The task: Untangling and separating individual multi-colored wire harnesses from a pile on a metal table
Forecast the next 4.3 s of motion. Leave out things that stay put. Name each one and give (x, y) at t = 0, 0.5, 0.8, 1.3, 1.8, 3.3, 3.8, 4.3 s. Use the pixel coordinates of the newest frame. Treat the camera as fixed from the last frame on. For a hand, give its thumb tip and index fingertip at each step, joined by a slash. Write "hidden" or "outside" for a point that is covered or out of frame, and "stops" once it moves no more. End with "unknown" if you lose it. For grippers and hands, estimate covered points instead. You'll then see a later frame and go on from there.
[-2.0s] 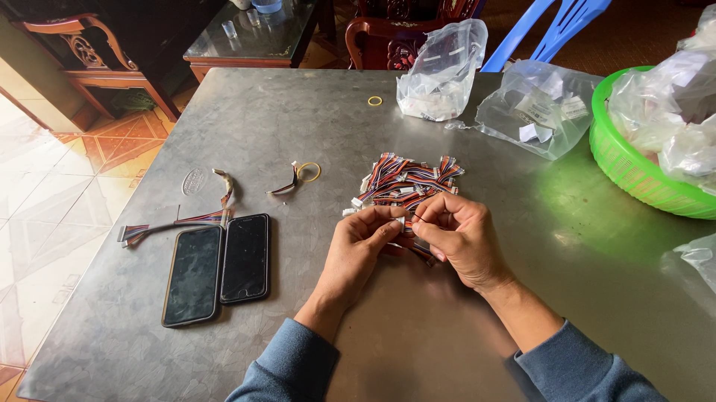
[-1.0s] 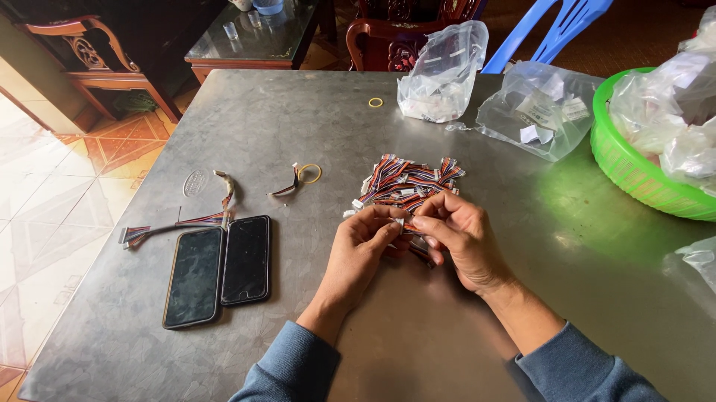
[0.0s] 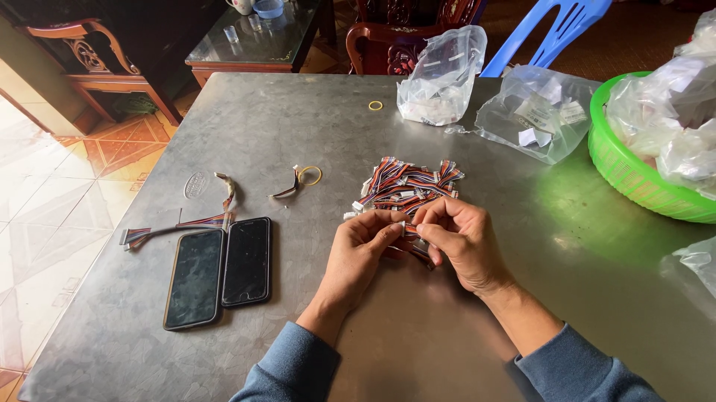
multi-colored wire harness with white connectors: (412, 232) (411, 233) (410, 233) (413, 234) (501, 199) (526, 211) stops
multi-colored wire harness with white connectors: hidden hidden hidden hidden (419, 254) (423, 211) (420, 215) (424, 222)
left hand: (402, 223)/(407, 217) (400, 223)/(405, 216) (401, 224)/(407, 218) (401, 224)/(408, 217) (373, 230)/(382, 215) (414, 234)/(411, 228) (413, 239)/(415, 240) (414, 251)/(414, 252)
right hand: (416, 228)/(424, 231) (416, 232)/(424, 236) (416, 232)/(423, 234) (413, 229)/(418, 231) (493, 198)/(503, 202) (409, 226)/(413, 223) (407, 224)/(415, 231) (414, 217)/(422, 216)

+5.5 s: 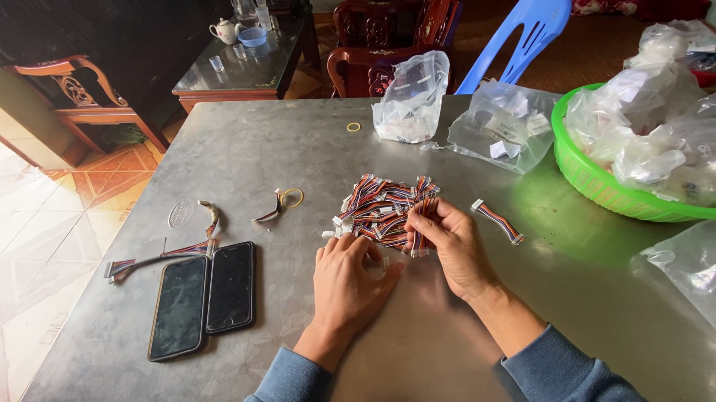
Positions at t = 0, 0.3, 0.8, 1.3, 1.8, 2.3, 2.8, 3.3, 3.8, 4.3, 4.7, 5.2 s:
multi-colored wire harness with white connectors: (421, 227) (417, 225) (400, 229) (396, 231) (396, 230) (395, 232) (398, 234) stops
left hand: (394, 270)/(376, 264) (384, 262)/(377, 266) (377, 237)/(372, 228) (375, 241)/(378, 219) (380, 241)/(381, 221) (379, 246)/(381, 228) (386, 242)/(387, 236) (384, 249)/(386, 228) (385, 248)/(387, 228) (386, 241)/(386, 235) (388, 251)/(387, 232) (387, 251)/(388, 230)
right hand: (410, 212)/(409, 214) (407, 227)/(412, 229) (392, 238)/(397, 238) (392, 244)/(396, 241) (392, 245)/(398, 244) (389, 245)/(393, 244) (391, 243)/(396, 239) (396, 248)/(401, 243) (395, 249)/(401, 247) (389, 251)/(395, 247) (395, 245)/(402, 242) (400, 250)/(408, 249)

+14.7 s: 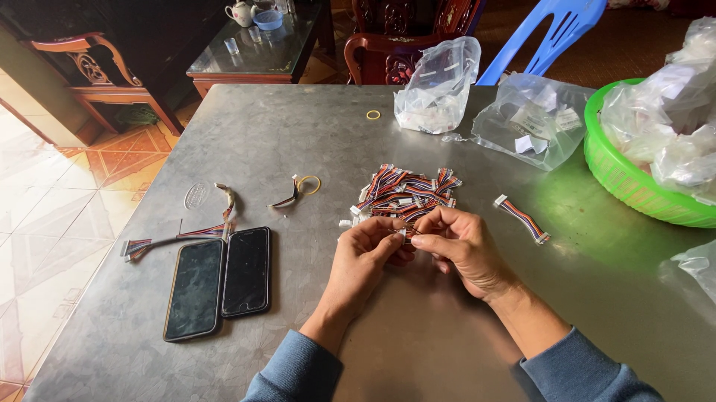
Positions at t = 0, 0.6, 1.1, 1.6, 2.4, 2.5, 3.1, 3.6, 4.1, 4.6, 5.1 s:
multi-colored wire harness with white connectors: (412, 236) (413, 236) (413, 236) (412, 236) (411, 236) (412, 236) (413, 236) (413, 236) (469, 204) (526, 213) (526, 213)
left hand: (402, 236)/(408, 227) (407, 235)/(411, 227) (407, 234)/(411, 225) (404, 234)/(410, 227) (405, 236)/(410, 227) (407, 236)/(411, 227) (405, 234)/(412, 224) (406, 233)/(414, 221) (377, 225)/(369, 202) (380, 242)/(384, 217) (385, 239)/(386, 222)
right hand: (413, 240)/(420, 237) (415, 236)/(426, 235) (417, 239)/(428, 240) (414, 242)/(428, 241) (414, 235)/(422, 235) (416, 236)/(424, 236) (420, 241)/(428, 244) (417, 236)/(423, 239) (466, 205)/(471, 206) (443, 235)/(446, 224) (439, 227)/(445, 226)

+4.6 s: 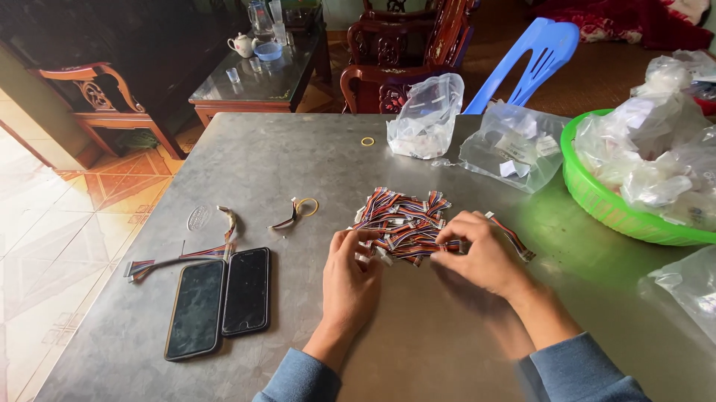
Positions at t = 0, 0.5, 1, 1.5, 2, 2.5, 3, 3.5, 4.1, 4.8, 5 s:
left hand: (375, 262)/(379, 238) (381, 259)/(381, 243) (383, 254)/(381, 241) (404, 254)/(400, 256) (406, 263)/(407, 262) (401, 254)/(405, 259) (385, 263)/(389, 247) (387, 267)/(387, 262) (398, 250)/(397, 242) (393, 250)/(396, 232) (395, 251)/(399, 231)
right hand: (435, 255)/(438, 245) (431, 247)/(437, 246) (420, 256)/(418, 243) (413, 253)/(416, 246) (398, 255)/(407, 258) (407, 248)/(413, 251) (416, 232)/(416, 229) (413, 244)/(415, 242) (414, 252)/(418, 248) (405, 260)/(405, 250) (405, 262)/(405, 252)

